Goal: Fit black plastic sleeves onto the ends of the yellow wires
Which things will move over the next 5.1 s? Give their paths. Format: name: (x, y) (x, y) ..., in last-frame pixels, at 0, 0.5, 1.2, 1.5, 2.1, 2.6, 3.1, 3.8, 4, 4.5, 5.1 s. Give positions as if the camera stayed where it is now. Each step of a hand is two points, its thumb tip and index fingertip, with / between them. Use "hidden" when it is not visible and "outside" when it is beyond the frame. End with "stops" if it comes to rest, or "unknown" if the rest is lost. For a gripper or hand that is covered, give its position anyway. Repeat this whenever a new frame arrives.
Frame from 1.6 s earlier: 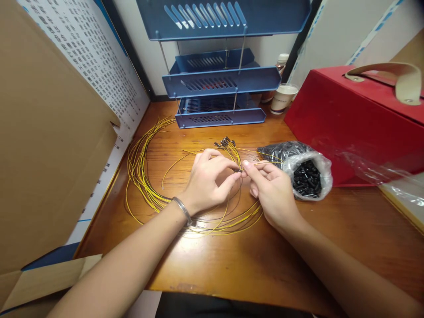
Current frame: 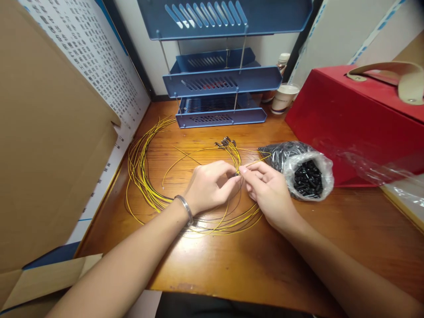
yellow and black wire with white connector: (253, 163) (251, 163) (251, 161) (250, 160) (251, 161) (250, 159) (247, 158) (242, 160) stops
left hand: (239, 178)/(235, 179) (239, 178)/(235, 179) (241, 178)/(239, 179) (241, 178)/(239, 179) (242, 181)/(238, 182) (243, 183)/(238, 184) (243, 184)/(238, 186) (241, 182)/(238, 183) (243, 184)/(239, 185) (243, 184)/(239, 185) (248, 187)/(237, 184)

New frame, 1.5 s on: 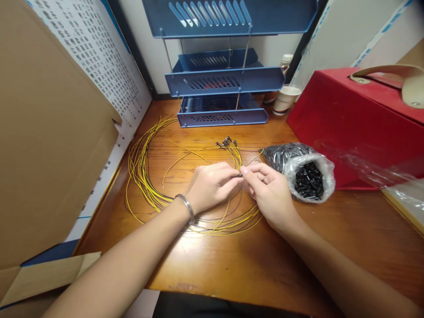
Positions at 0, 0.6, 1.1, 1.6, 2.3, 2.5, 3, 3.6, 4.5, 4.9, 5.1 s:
yellow and black wire with white connector: (252, 161) (252, 161) (252, 160) (249, 158) (243, 160) (247, 158) (243, 160) (244, 160) (233, 180) (226, 178) (213, 181)
left hand: (242, 179)/(240, 180) (243, 181)/(239, 182) (244, 183)/(239, 184) (244, 185)/(239, 186) (242, 183)/(239, 183) (245, 185)/(240, 185) (244, 185)/(240, 185) (249, 187)/(238, 185) (235, 167)/(224, 185) (215, 154)/(200, 170) (197, 155)/(182, 167)

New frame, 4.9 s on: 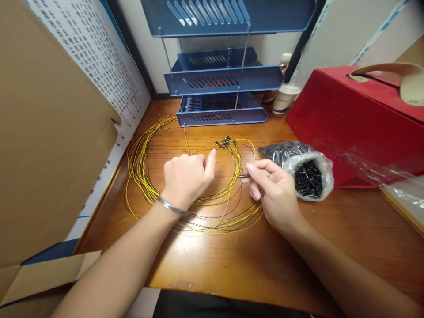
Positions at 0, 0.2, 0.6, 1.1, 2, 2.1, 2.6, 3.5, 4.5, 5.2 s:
black plastic sleeve: (244, 177) (236, 178) (233, 181) (231, 181) (241, 181) (240, 180) (227, 178) (230, 180) (235, 182) (236, 178)
yellow and black wire with white connector: (225, 177) (212, 180) (202, 185) (240, 162) (212, 185) (212, 173) (213, 173) (246, 158) (248, 159) (251, 158)
left hand: (214, 153)/(200, 170) (196, 154)/(182, 167) (182, 151)/(172, 160) (238, 191)/(226, 186) (216, 161)/(203, 173) (209, 157)/(197, 167) (207, 171)/(205, 163) (235, 184)/(225, 185) (238, 185)/(230, 186) (236, 182)/(230, 180)
right hand: (245, 164)/(250, 172) (237, 167)/(242, 175) (232, 169)/(237, 178) (230, 171)/(236, 178) (242, 168)/(250, 174) (241, 168)/(248, 175) (229, 172)/(236, 179) (230, 173)/(238, 179) (236, 172)/(243, 179) (237, 171)/(242, 176)

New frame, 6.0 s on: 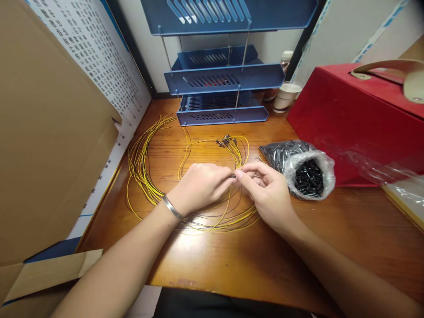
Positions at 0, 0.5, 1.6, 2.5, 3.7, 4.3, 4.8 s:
yellow and black wire with white connector: (184, 158) (183, 159) (178, 163) (175, 164) (170, 164) (169, 163) (166, 164)

